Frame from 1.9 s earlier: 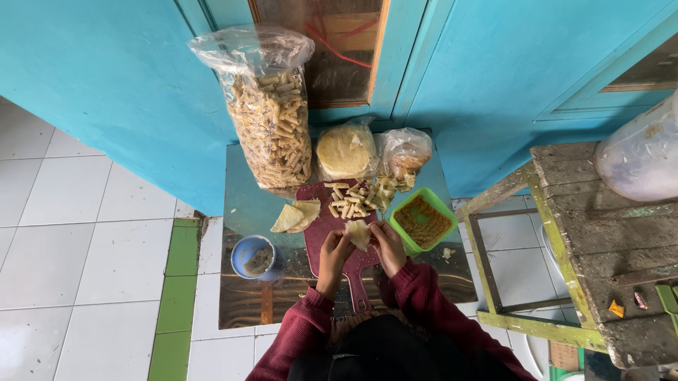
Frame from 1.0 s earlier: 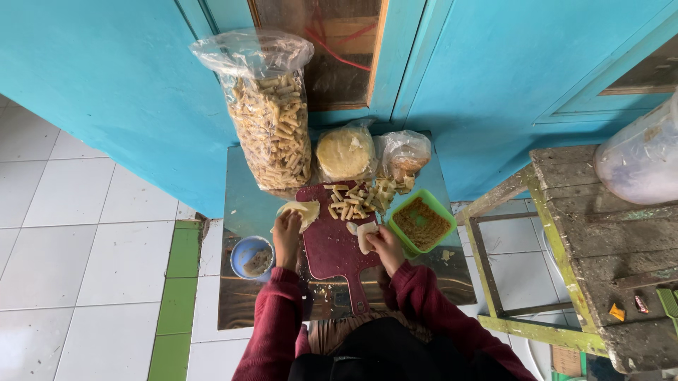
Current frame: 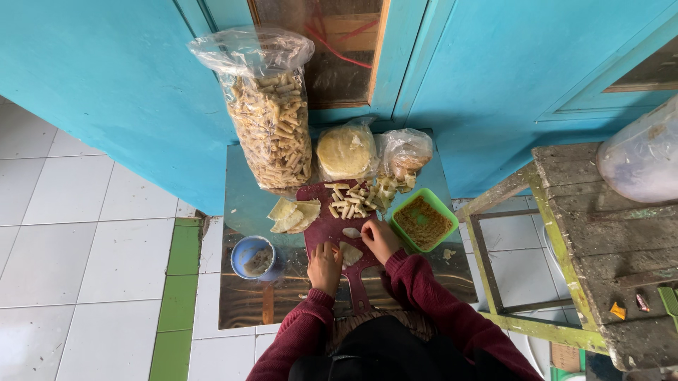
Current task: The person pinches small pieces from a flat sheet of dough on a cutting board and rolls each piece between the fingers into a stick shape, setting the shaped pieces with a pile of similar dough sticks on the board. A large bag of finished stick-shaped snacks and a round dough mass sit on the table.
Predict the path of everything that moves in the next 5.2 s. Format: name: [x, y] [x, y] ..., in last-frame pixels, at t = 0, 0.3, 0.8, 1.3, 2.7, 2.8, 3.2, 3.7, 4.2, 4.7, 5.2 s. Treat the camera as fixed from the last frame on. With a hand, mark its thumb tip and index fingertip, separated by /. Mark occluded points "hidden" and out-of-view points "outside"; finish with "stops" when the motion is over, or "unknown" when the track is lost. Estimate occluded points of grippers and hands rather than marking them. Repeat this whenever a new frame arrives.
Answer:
left hand: [341, 250]/[334, 251] [341, 247]/[334, 245] [339, 268]/[343, 250] [339, 267]/[343, 249] [335, 266]/[338, 251] [333, 263]/[331, 252] [336, 259]/[327, 256] [342, 258]/[329, 252] [343, 252]/[337, 250] [344, 253]/[338, 251] [340, 263]/[340, 256]
right hand: [361, 233]/[365, 232] [357, 235]/[362, 231] [352, 240]/[350, 237] [357, 236]/[353, 237] [401, 212]/[405, 209] [403, 212]/[405, 211] [358, 235]/[361, 237] [339, 247]/[344, 246] [355, 249]/[361, 243] [346, 252]/[345, 248] [345, 259]/[348, 249]

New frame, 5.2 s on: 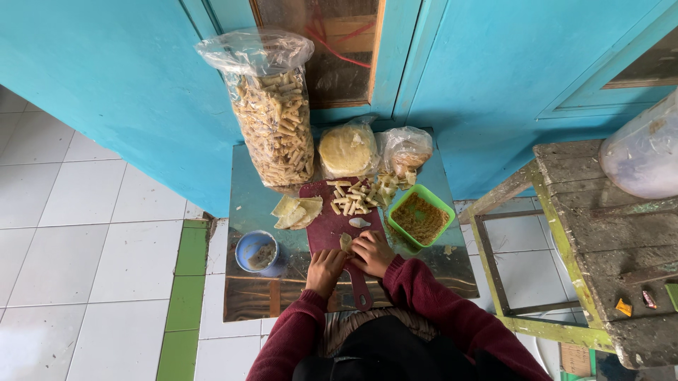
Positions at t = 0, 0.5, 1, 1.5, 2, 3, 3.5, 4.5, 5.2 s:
thin triangular dough wrapper: [290, 213] [290, 213] [290, 213] [290, 213] [290, 213] [301, 210] [300, 210] [349, 244] [351, 245]
left hand: [343, 261]/[344, 254] [344, 247]/[340, 246] [344, 251]/[343, 246] [342, 242]/[340, 238] [336, 247]/[342, 234] [298, 200]/[292, 203] [304, 204]/[304, 207] [360, 259]/[361, 250] [354, 263]/[357, 253]
right hand: [348, 258]/[351, 248] [346, 244]/[347, 238] [350, 245]/[349, 240] [344, 240]/[345, 233] [353, 236]/[347, 231] [347, 199]/[346, 186] [356, 217]/[353, 207] [357, 232]/[355, 228] [362, 228]/[356, 224]

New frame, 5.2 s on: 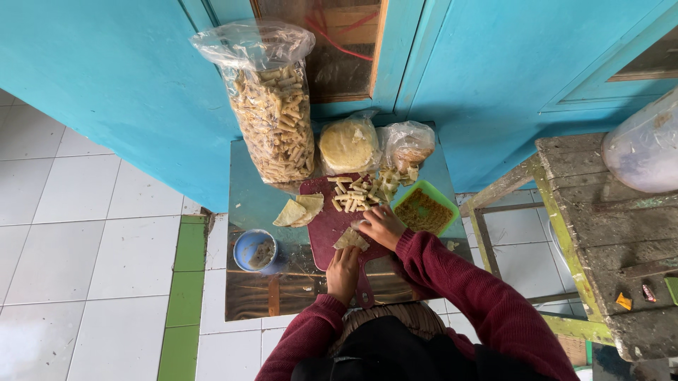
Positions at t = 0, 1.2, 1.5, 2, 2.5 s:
left hand: [355, 258]/[358, 248] [359, 263]/[364, 251] [342, 250]/[333, 241] [345, 248]/[337, 244] [349, 251]/[337, 239]
right hand: [362, 223]/[356, 219] [369, 219]/[371, 220] [411, 213]/[414, 203] [412, 213]/[412, 212] [352, 237]/[356, 236]

